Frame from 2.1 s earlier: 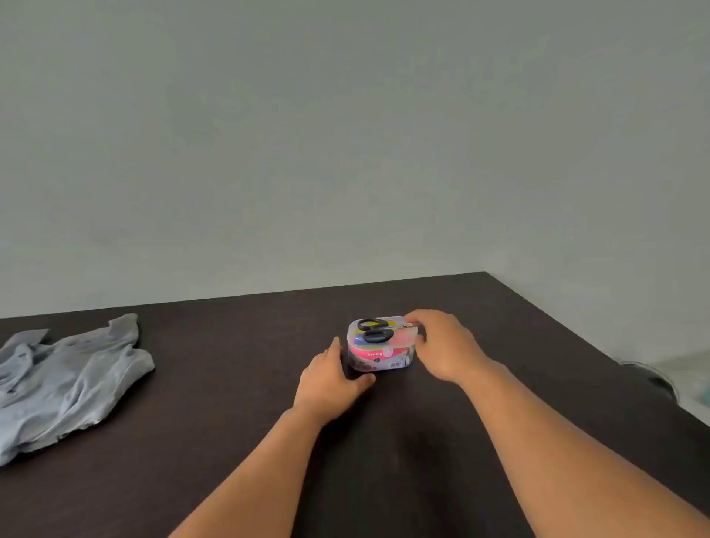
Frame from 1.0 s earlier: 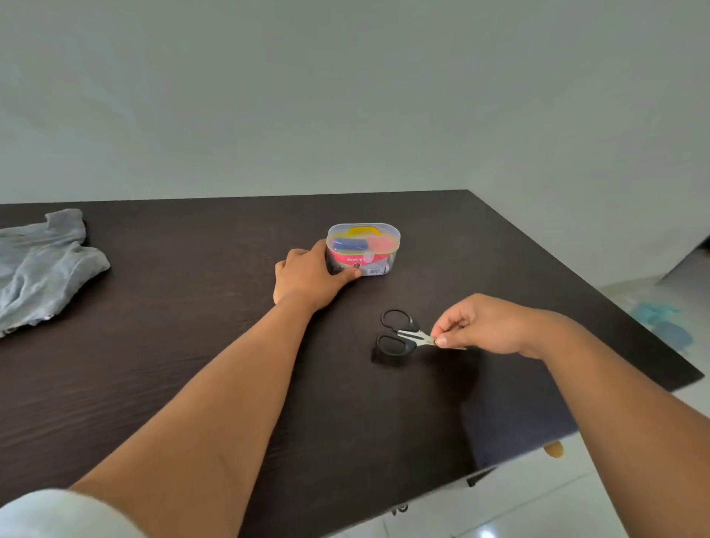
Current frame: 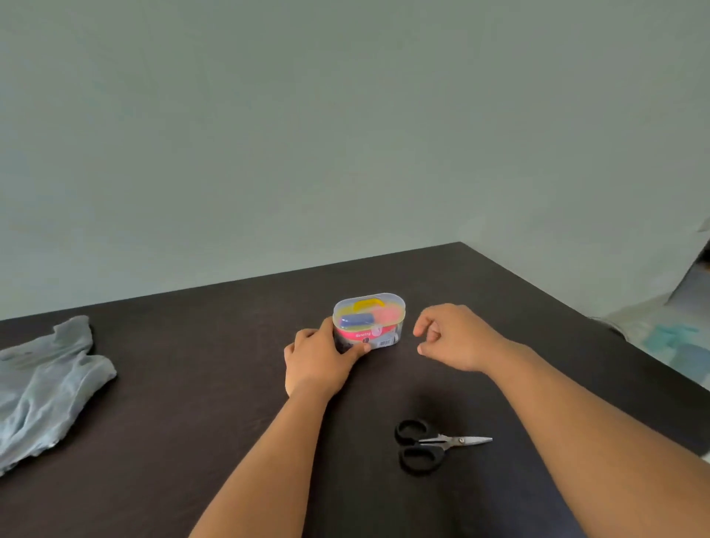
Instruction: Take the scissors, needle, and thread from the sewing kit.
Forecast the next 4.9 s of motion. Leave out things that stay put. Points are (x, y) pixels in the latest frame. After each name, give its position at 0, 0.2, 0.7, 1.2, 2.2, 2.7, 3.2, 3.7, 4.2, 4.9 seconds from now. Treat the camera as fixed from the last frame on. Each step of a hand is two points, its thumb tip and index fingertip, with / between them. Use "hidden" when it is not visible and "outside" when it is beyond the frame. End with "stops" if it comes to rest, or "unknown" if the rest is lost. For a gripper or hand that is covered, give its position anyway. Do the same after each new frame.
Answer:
black thread spool: (357, 319) (357, 319) (357, 319) (357, 319) (353, 320) (367, 319) (368, 400) stops
right hand: (419, 348)/(415, 337) (385, 333)/(377, 297) (365, 335)/(370, 303) (373, 312)/(370, 295) (362, 313)/(361, 301) (379, 323)/(376, 317) (377, 398)/(379, 398) (378, 315)/(381, 313) (376, 310)/(382, 307) (380, 305)/(381, 312)

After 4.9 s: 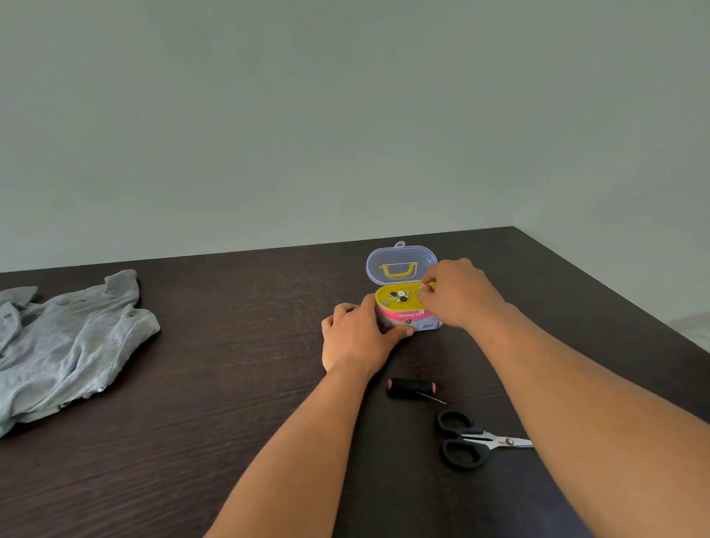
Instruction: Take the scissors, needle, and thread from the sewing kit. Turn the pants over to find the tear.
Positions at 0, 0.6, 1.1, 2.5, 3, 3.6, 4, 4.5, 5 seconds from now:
gray pants: (69, 346) (69, 346) (69, 346) (69, 346) (93, 345) (104, 351) (123, 361) (142, 370) (227, 355)
left hand: (410, 323)/(381, 302) (410, 324)/(379, 306) (409, 324)/(377, 304) (88, 321)/(89, 304) outside outside outside outside (87, 356)/(73, 383)
right hand: (428, 285)/(427, 293) (459, 297)/(451, 300) (449, 355)/(444, 355) (227, 312)/(214, 307) (24, 377)/(17, 352) (21, 384)/(20, 396) (43, 327)/(86, 305) (69, 341)/(105, 312) (187, 346)/(210, 348)

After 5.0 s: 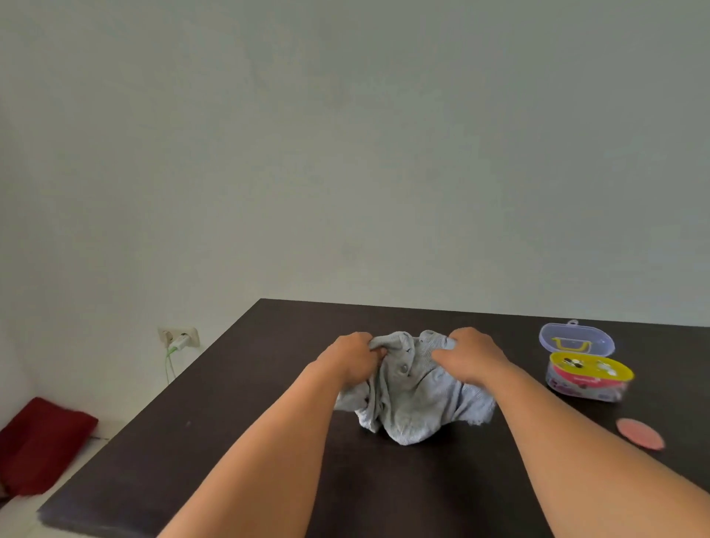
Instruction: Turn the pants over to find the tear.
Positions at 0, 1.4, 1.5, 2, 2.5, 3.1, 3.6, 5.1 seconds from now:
gray pants: (410, 386) (452, 448) (449, 446) (439, 425) (432, 424) (433, 420) (437, 427) (434, 432)
left hand: (383, 347)/(375, 360) (438, 378)/(431, 385) (434, 360)/(429, 367) (411, 326)/(422, 326) (405, 346)/(398, 354) (408, 326)/(407, 344) (397, 336)/(412, 342) (402, 341)/(406, 352)
right hand: (437, 353)/(453, 357) (476, 413)/(448, 412) (463, 401)/(434, 396) (423, 373)/(413, 350) (444, 368)/(443, 347) (445, 354)/(457, 332) (438, 355)/(462, 318) (446, 350)/(458, 345)

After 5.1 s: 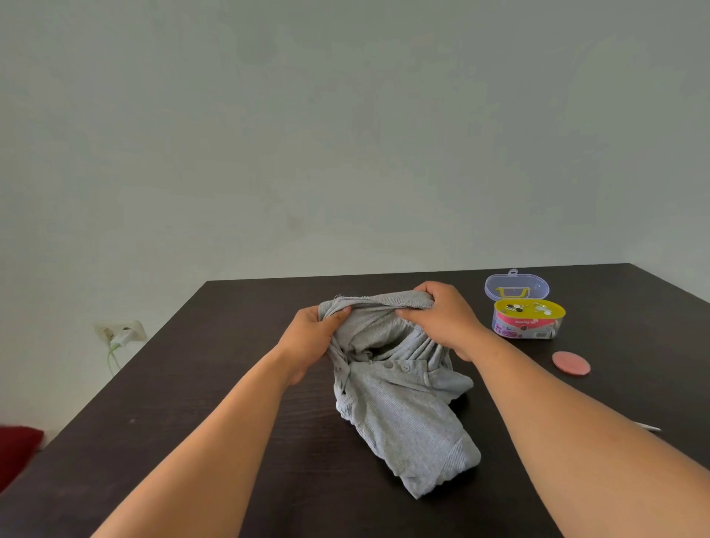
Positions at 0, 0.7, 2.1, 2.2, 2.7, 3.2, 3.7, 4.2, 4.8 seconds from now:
gray pants: (397, 388) (398, 382) (397, 381) (397, 382) (397, 392) (396, 401) (394, 400) (397, 404) (396, 406)
left hand: (351, 306)/(356, 317) (332, 303)/(341, 312) (362, 307)/(367, 324) (365, 308)/(369, 322) (340, 315)/(366, 325) (372, 364)/(358, 345) (340, 334)/(364, 349) (342, 347)/(369, 355) (355, 356)/(361, 344)
right hand: (395, 310)/(406, 304) (388, 312)/(397, 312) (427, 291)/(419, 284) (430, 292)/(422, 286) (416, 317)/(415, 312) (407, 325)/(407, 331) (406, 355)/(398, 332) (392, 329)/(392, 335) (382, 338)/(385, 343)

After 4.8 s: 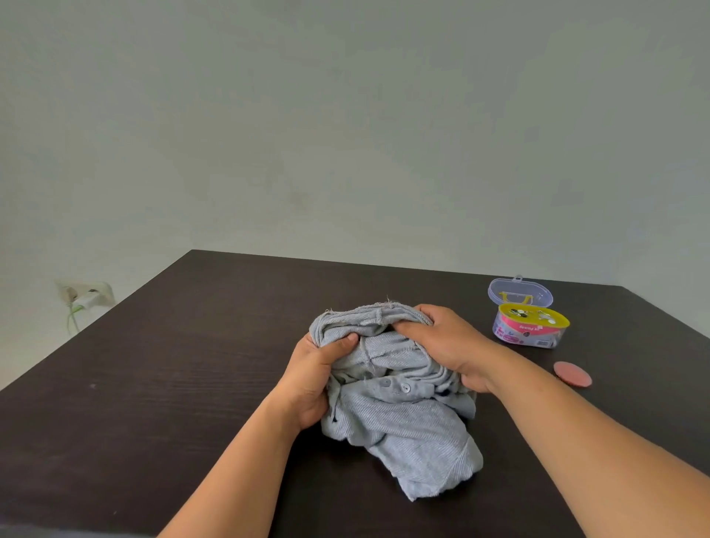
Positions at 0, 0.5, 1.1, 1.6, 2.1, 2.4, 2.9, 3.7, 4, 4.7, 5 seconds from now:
gray pants: (399, 397) (400, 398) (403, 398) (401, 394) (397, 389) (400, 391) (402, 392) (404, 385) stops
left hand: (360, 339)/(366, 328) (369, 342)/(375, 329) (382, 346)/(354, 318) (348, 293)/(348, 295) (342, 326)/(359, 292) (334, 337)/(365, 304) (362, 297)/(373, 286) (349, 281)/(362, 279) (351, 274)/(360, 267) (376, 322)/(380, 290) (373, 317)/(385, 292)
right hand: (392, 323)/(393, 329) (407, 319)/(402, 326) (405, 311)/(399, 309) (390, 323)/(400, 304) (407, 318)/(405, 286) (400, 300)/(402, 282) (386, 302)/(396, 286) (424, 309)/(414, 300) (387, 332)/(406, 306) (428, 286)/(414, 282) (411, 285)/(388, 309)

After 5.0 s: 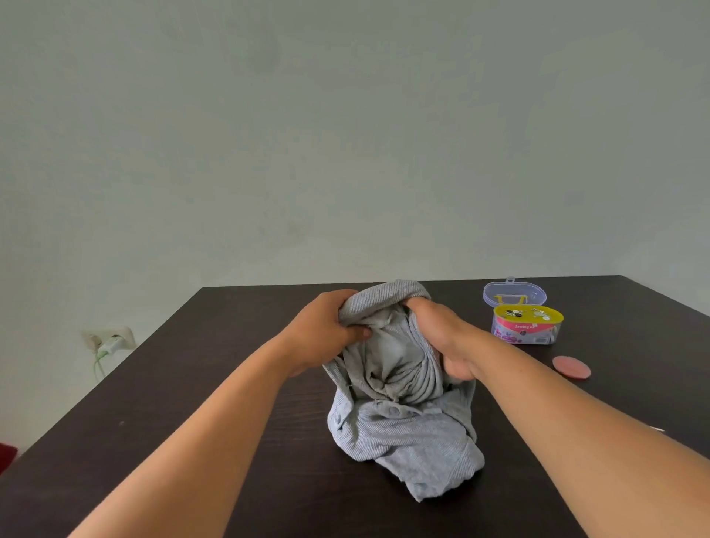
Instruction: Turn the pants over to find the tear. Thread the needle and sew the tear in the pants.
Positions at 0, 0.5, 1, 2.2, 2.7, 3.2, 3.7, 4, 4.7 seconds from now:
black thread spool: hidden hidden (536, 379) hidden (515, 372) (458, 329) (435, 324) (442, 324) (473, 334)
gray pants: (402, 392) (403, 398) (410, 419) (433, 423) stops
left hand: (367, 332)/(375, 309) (363, 332)/(376, 338) (367, 370)/(380, 375) (382, 379)/(379, 379) (381, 383)/(375, 382) (375, 323)/(359, 323) (422, 324)/(423, 307) (424, 318)/(425, 311) (450, 327)/(451, 323)
right hand: (400, 299)/(382, 324) (396, 346)/(395, 345) (397, 370)/(395, 369) (522, 376)/(516, 356) (528, 379)/(518, 366) (455, 327)/(463, 322) (437, 324)/(442, 324) (451, 322)/(449, 323) (552, 308)/(540, 313)

